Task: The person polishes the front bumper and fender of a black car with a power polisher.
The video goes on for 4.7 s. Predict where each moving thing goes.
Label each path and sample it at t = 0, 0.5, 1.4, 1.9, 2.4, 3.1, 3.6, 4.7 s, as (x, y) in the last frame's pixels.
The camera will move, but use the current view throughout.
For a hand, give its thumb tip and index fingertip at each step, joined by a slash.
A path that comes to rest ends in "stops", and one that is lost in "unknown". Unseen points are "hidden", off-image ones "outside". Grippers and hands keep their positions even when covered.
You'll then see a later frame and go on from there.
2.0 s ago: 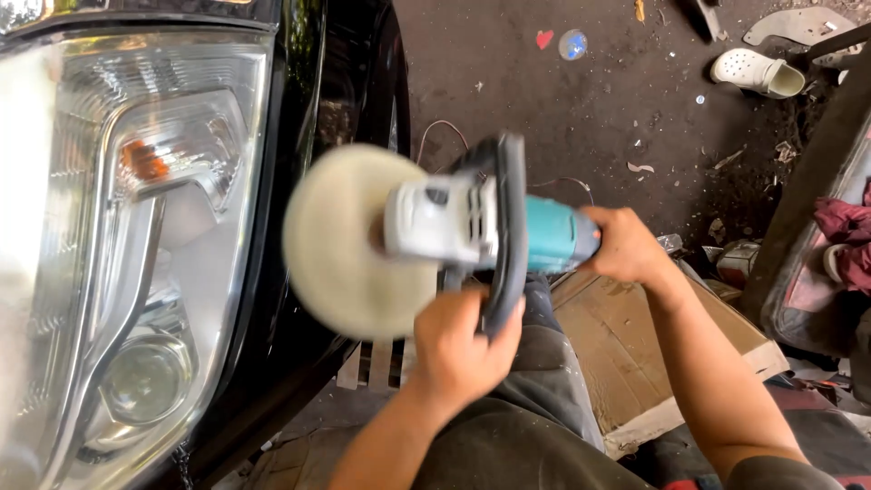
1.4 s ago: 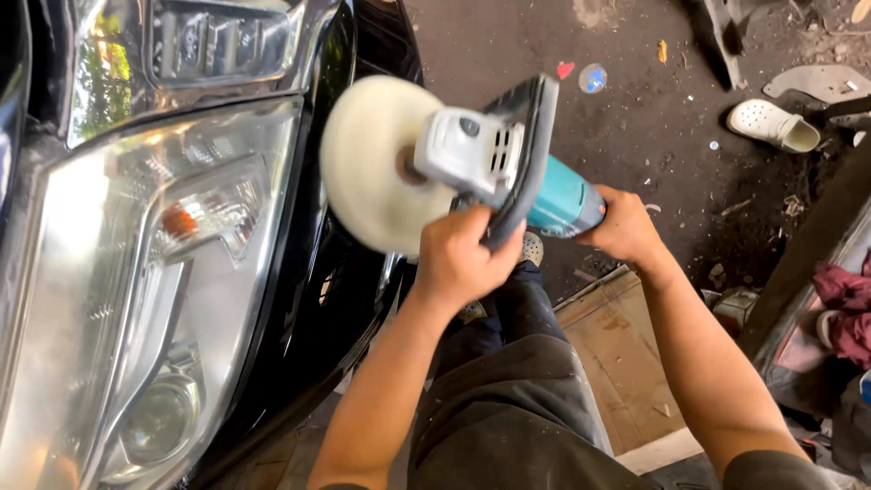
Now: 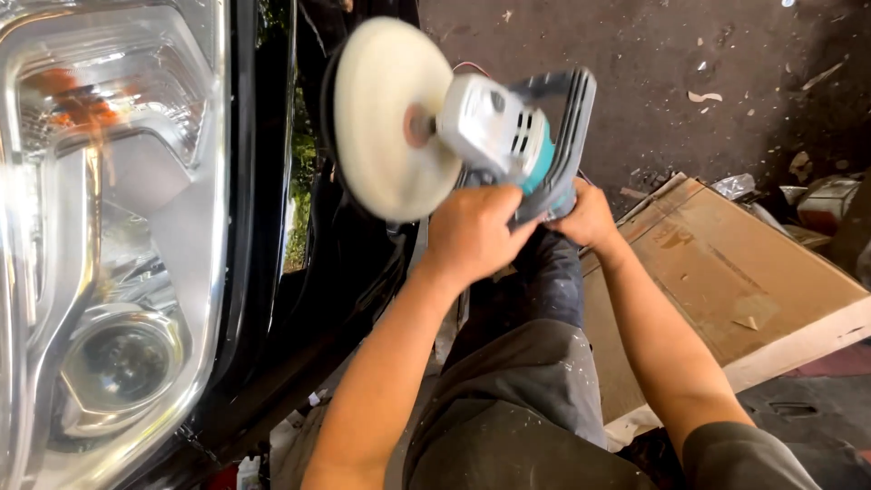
teal power polisher with cream pad: (483, 129) (475, 268) outside (492, 87) (491, 65) (482, 265) (494, 45) (485, 209)
left hand: (538, 220)/(509, 213) (548, 360)/(530, 352) outside/(532, 4) (592, 102)/(561, 111) (569, 94)/(540, 95) (552, 332)/(533, 331) (561, 74)/(540, 64) (541, 271)/(526, 268)
right hand: (543, 220)/(548, 189) (570, 266)/(566, 244) (576, 113)/(580, 85) (575, 167)/(567, 136) (549, 191)/(546, 170) (547, 268)/(545, 248) (544, 172)/(547, 150) (540, 246)/(538, 227)

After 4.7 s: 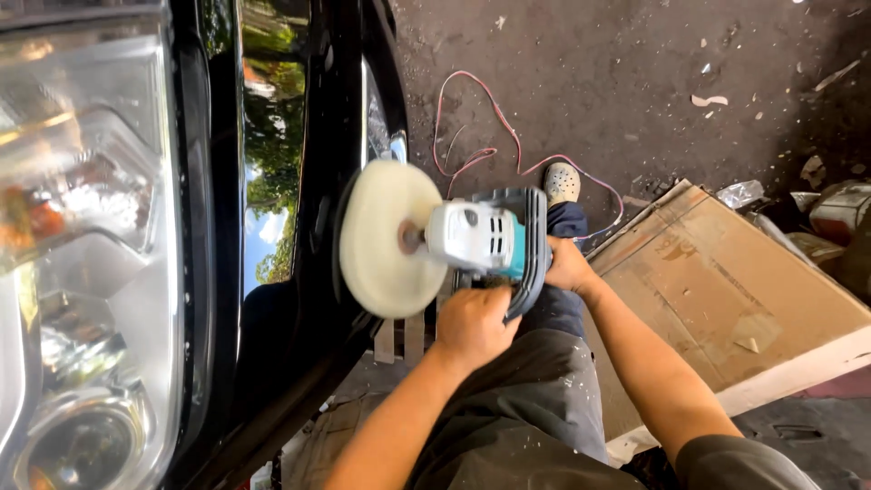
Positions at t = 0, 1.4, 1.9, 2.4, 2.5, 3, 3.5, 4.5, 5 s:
teal power polisher with cream pad: (470, 238) (478, 83) outside outside outside outside outside outside outside
left hand: (519, 312)/(503, 309) (554, 114)/(535, 92) outside outside outside outside outside outside/(484, 9) outside
right hand: (530, 269)/(528, 249) (538, 154)/(520, 125) outside outside outside outside outside outside outside

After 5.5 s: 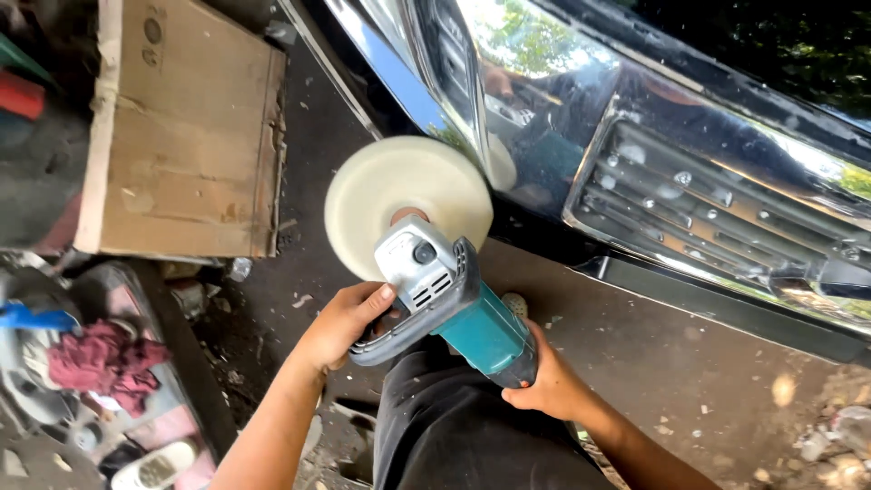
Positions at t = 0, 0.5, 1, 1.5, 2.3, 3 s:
teal power polisher with cream pad: (426, 275) (329, 137) (355, 187) (397, 243) outside (413, 218)
left hand: (388, 287)/(403, 301) (261, 136)/(287, 161) (304, 181)/(329, 210) (354, 252)/(374, 273) outside/(175, 18) (333, 225)/(375, 246)
right hand: (506, 392)/(514, 316) (403, 289)/(428, 219) (443, 323)/(459, 251) (485, 377)/(496, 299) (319, 177)/(335, 117) (497, 373)/(500, 297)

